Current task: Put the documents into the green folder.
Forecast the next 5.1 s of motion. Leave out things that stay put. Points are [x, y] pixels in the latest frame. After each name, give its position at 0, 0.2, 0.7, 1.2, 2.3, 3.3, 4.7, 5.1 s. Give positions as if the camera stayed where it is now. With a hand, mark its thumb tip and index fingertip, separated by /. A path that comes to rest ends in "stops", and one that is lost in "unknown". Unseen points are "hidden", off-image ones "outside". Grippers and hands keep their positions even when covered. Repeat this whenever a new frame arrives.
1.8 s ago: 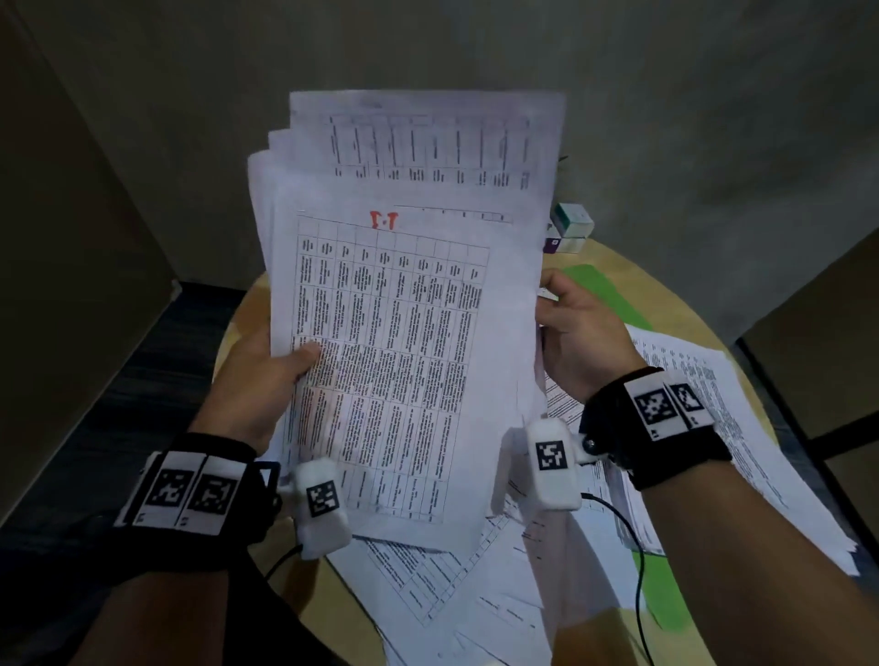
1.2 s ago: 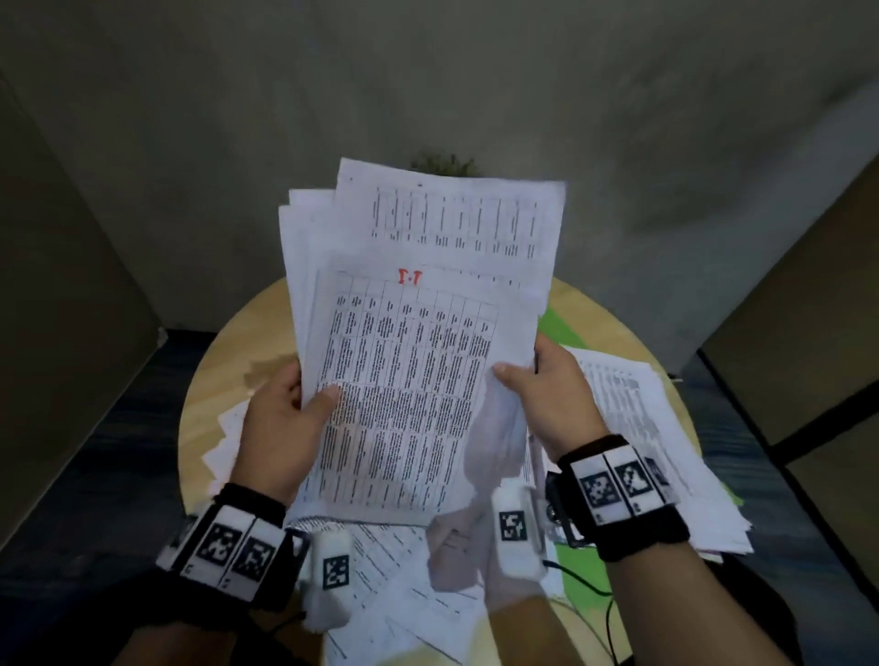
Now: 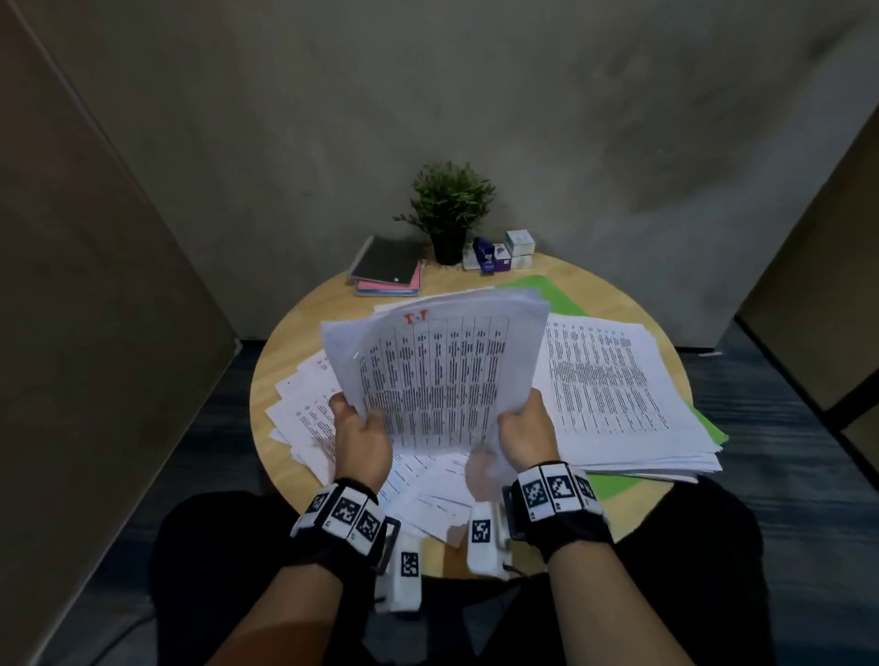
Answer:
bundle of printed sheets marked IT in red: [437, 373] [457, 360] [611, 354] [607, 381] [535, 354] stops
bundle of unmarked printed table sheets: hidden hidden [379, 420] [379, 420] [368, 415] [356, 357] [349, 327] [338, 329]
left hand: [371, 406]/[362, 394] [390, 388]/[385, 380] [523, 394]/[525, 362] [554, 408]/[529, 376] [338, 411]/[312, 393] [316, 359]/[319, 340] [313, 337]/[315, 321] [302, 335]/[302, 318]
right hand: [512, 414]/[511, 396] [546, 397]/[538, 385] [693, 383]/[683, 366] [646, 393]/[678, 392] [430, 400]/[427, 389] [480, 376]/[513, 370] [450, 299]/[449, 308] [452, 380]/[509, 381]

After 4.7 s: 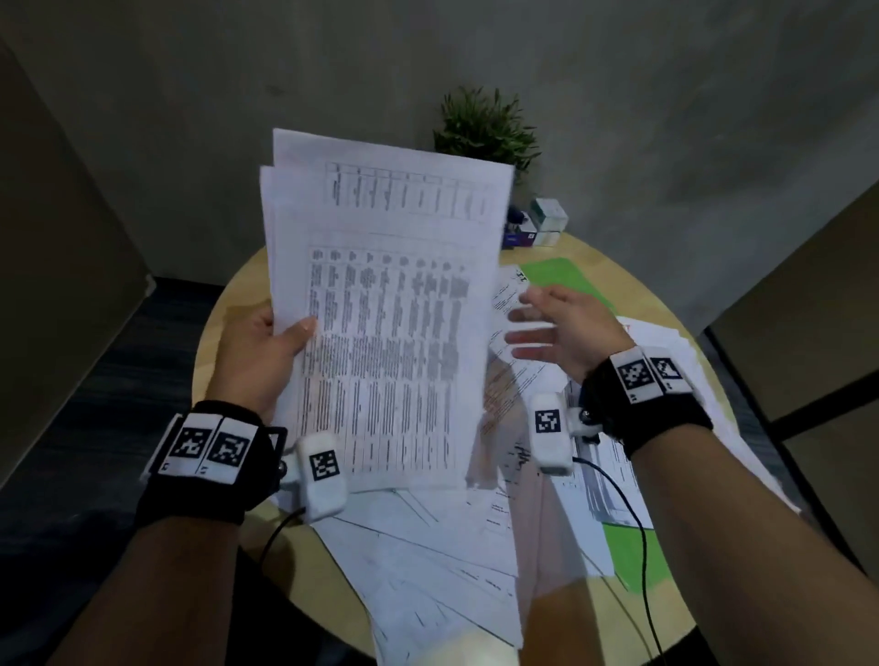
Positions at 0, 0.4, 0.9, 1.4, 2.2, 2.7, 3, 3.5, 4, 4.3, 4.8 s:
bundle of unmarked printed table sheets: [385, 323] [361, 320] [366, 315] [415, 340] [372, 349] [371, 335] [391, 335] [441, 341] [487, 334] [532, 310] [527, 412]
left hand: [310, 321]/[315, 297] [291, 315]/[292, 289] [295, 315]/[297, 288] [328, 332]/[343, 303] [302, 327]/[308, 296] [304, 327]/[304, 282] [316, 325]/[292, 266] [345, 333]/[352, 289] [393, 349]/[388, 309] [428, 368]/[414, 335] [444, 441]/[420, 402]
right hand: [524, 294]/[518, 306] [482, 389]/[548, 395] [529, 353]/[534, 344] [509, 267]/[496, 255] [481, 389]/[532, 393] [535, 367]/[545, 355] [560, 335]/[561, 312] [572, 279]/[566, 242] [575, 343]/[579, 309] [654, 336]/[666, 298] [632, 421]/[657, 385]

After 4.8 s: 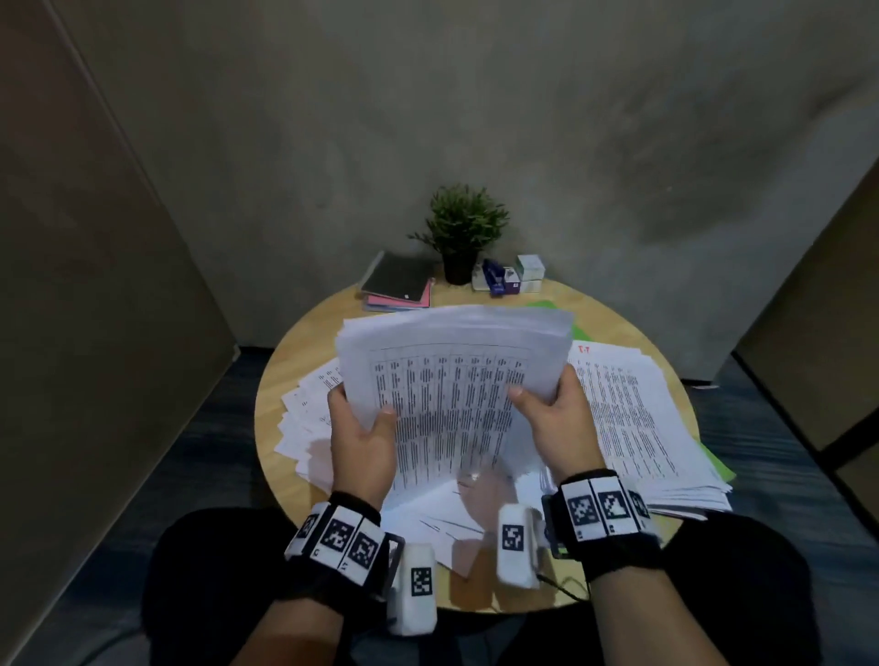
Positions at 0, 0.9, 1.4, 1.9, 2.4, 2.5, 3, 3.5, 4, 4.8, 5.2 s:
bundle of unmarked printed table sheets: [450, 391] [466, 383] [605, 387] [609, 415] [612, 405] stops
bundle of printed sheets with an ADMIN page: hidden hidden [386, 391] [386, 391] [386, 391] [386, 391] [386, 391] [402, 401] [424, 340] [368, 327] [372, 328]
left hand: [385, 403]/[367, 377] [402, 427]/[386, 406] [554, 406]/[545, 392] [579, 430]/[540, 413] [414, 404]/[405, 385] [388, 401]/[379, 384] [359, 401]/[349, 391] [374, 393]/[368, 385] [362, 371]/[346, 343] [315, 362]/[308, 339] [320, 363]/[318, 341]
right hand: [510, 389]/[525, 364] [546, 443]/[543, 436] [695, 427]/[692, 412] [653, 449]/[676, 454] [550, 389]/[560, 384] [511, 387]/[520, 382] [443, 391]/[464, 368] [478, 396]/[473, 394] [483, 363]/[487, 375] [461, 412]/[463, 398] [472, 404]/[469, 405]

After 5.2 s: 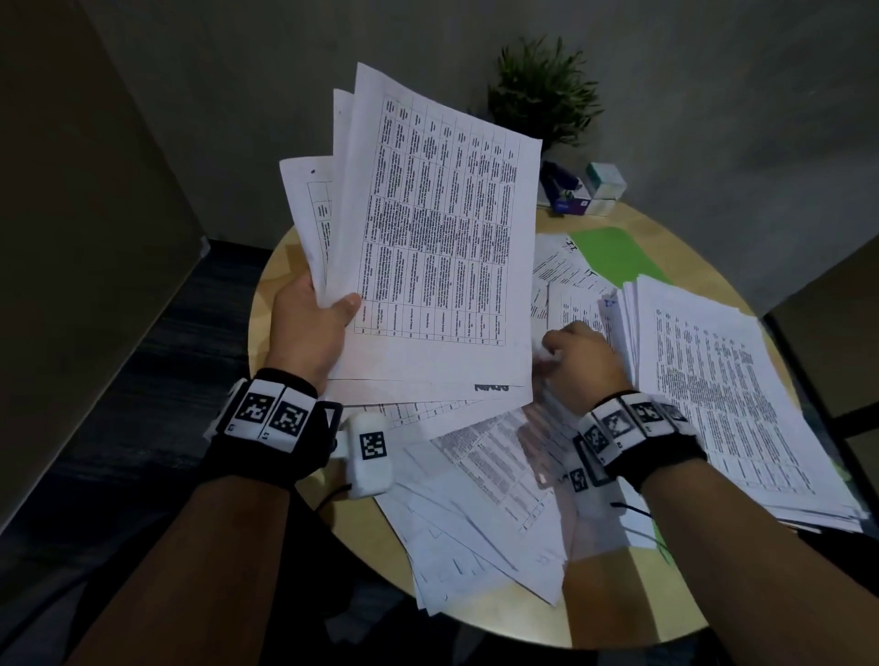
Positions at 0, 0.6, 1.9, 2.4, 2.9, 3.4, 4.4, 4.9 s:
bundle of printed sheets with an ADMIN page: [429, 247] [488, 256] [407, 235] [423, 236] [487, 255] [481, 285] [525, 273] [574, 220]
left hand: [354, 293]/[351, 259] [390, 302]/[392, 271] [327, 296]/[314, 249] [342, 295]/[339, 251] [395, 310]/[397, 272] [389, 319]/[397, 282] [422, 320]/[429, 281] [472, 286]/[477, 246]
right hand: [553, 366]/[548, 367] [657, 261]/[638, 254] [548, 360]/[546, 360] [603, 338]/[597, 336] [625, 288]/[617, 273] [573, 374]/[568, 365] [630, 285]/[641, 277] [655, 283]/[655, 250]

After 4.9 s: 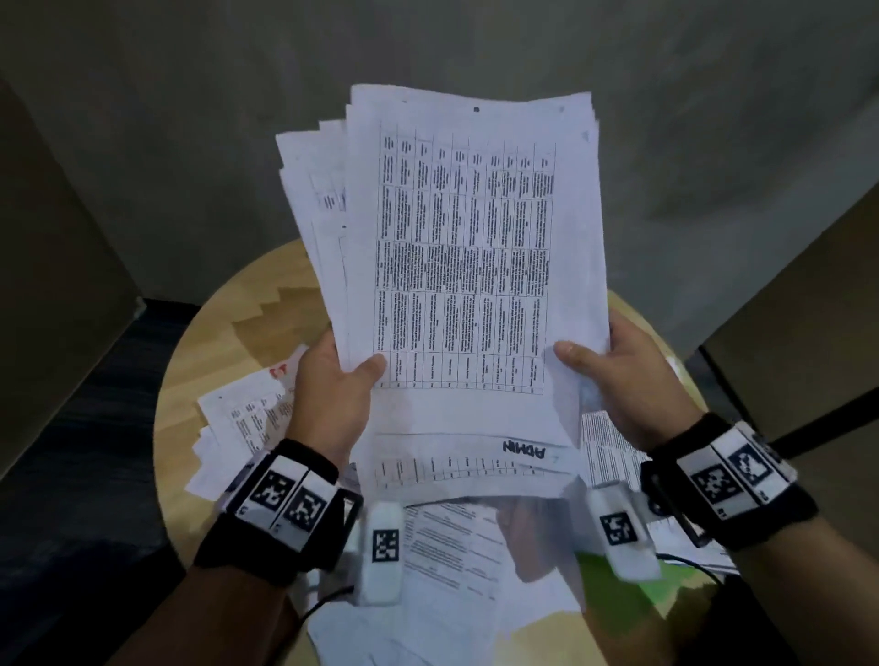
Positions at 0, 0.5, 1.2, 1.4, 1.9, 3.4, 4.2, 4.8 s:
bundle of printed sheets with an ADMIN page: [464, 288] [499, 231] [468, 306] [473, 284] [486, 274] [652, 435] stops
bundle of printed sheets marked IT in black: hidden hidden hidden hidden hidden [368, 497] [422, 519] [453, 421]
left hand: [380, 352]/[380, 313] [398, 309]/[392, 276] [387, 320]/[374, 284] [370, 306]/[354, 267] [392, 319]/[396, 289] [400, 471]/[383, 434] [377, 537]/[340, 478] [343, 483]/[337, 443]
right hand: [551, 342]/[551, 310] [559, 328]/[567, 297] [538, 333]/[541, 303] [553, 323]/[564, 285] [564, 331]/[566, 299] [506, 449]/[512, 415] [535, 502]/[541, 500] [557, 494]/[551, 494]

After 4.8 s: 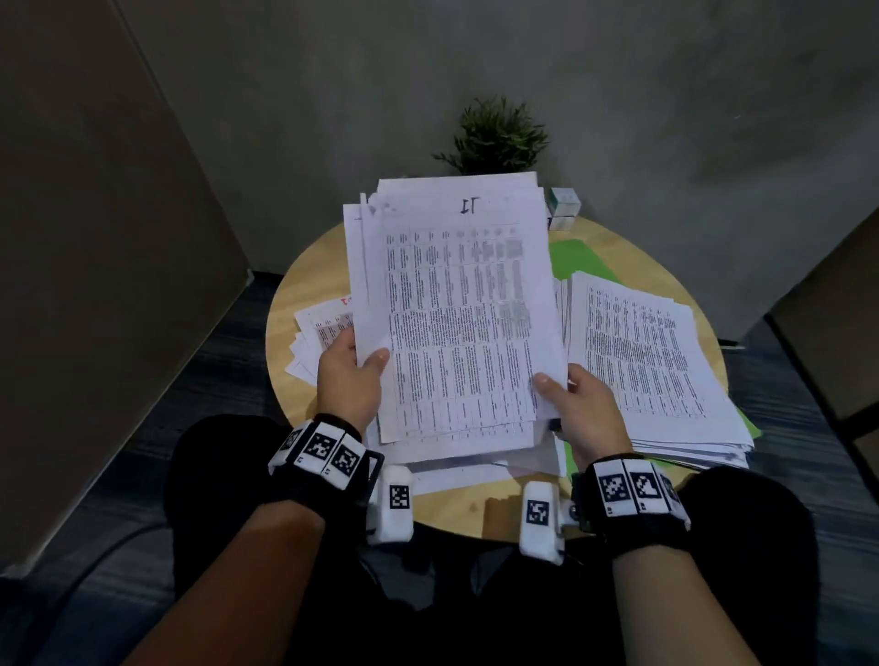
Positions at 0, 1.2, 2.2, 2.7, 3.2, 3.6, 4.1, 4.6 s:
bundle of printed sheets marked IT in black: [460, 319] [627, 358] [622, 366] stops
printed sheet marked IT in blue: hidden hidden [492, 299] [414, 301] [326, 280] [320, 267] [341, 246] [373, 280]
printed sheet marked ADMIN: hidden hidden [463, 441] [463, 441] [478, 369] [484, 351] [484, 223] [496, 327]
left hand: [381, 348]/[378, 325] [508, 353]/[502, 337] [436, 322]/[441, 309] [368, 314]/[369, 289] [276, 293]/[271, 269] [277, 283]/[272, 259] [304, 273]/[304, 255] [331, 298]/[332, 274]
right hand: [533, 371]/[532, 376] [662, 362]/[700, 349] [557, 352]/[574, 354] [482, 323]/[478, 314] [414, 364]/[405, 365] [439, 350]/[432, 352] [479, 230]/[486, 177] [495, 291]/[502, 291]

